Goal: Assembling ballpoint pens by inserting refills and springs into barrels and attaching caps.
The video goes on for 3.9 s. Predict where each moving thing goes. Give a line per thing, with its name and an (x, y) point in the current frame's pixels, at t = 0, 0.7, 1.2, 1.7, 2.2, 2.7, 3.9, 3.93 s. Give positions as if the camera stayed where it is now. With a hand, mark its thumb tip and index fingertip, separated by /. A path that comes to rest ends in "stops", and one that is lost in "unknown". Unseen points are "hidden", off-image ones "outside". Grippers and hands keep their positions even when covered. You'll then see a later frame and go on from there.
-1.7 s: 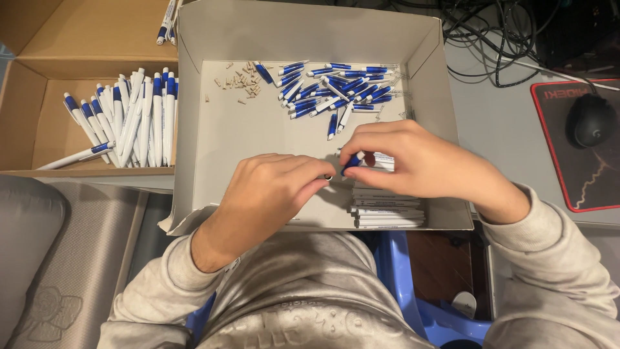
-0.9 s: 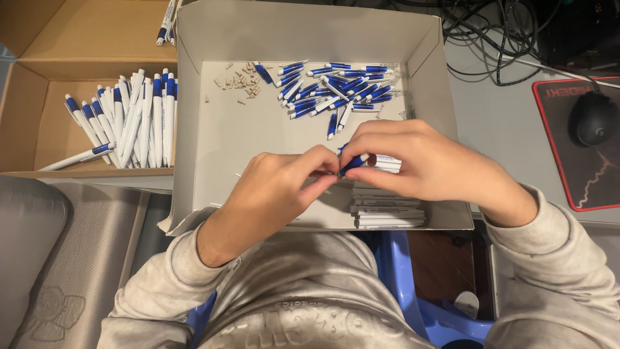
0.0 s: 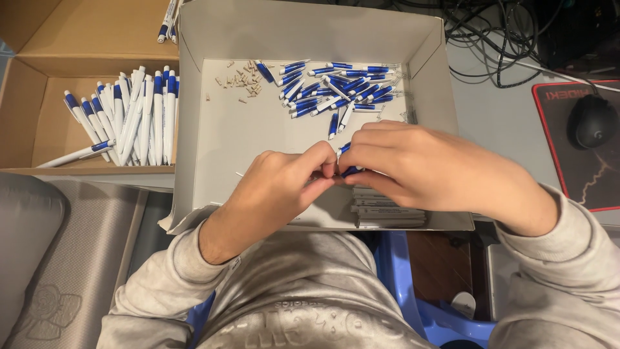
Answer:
white pen barrel: hidden hidden (326, 170) (320, 163) (314, 166) (305, 167) (312, 176) (312, 176)
blue and white pen cap: (351, 171) (346, 171) (349, 166) (361, 156) (351, 158) (341, 163) (340, 176) (340, 176)
left hand: (329, 178)/(325, 172) (335, 182)/(324, 171) (325, 176)/(319, 181) (313, 170)/(316, 157) (312, 168)/(306, 164) (311, 173)/(308, 162) (305, 180)/(311, 175) (304, 179)/(311, 173)
right hand: (352, 182)/(346, 176) (346, 181)/(345, 177) (351, 177)/(343, 168) (354, 172)/(347, 155) (342, 169)/(343, 156) (344, 194)/(338, 158) (360, 185)/(358, 179) (360, 184)/(358, 177)

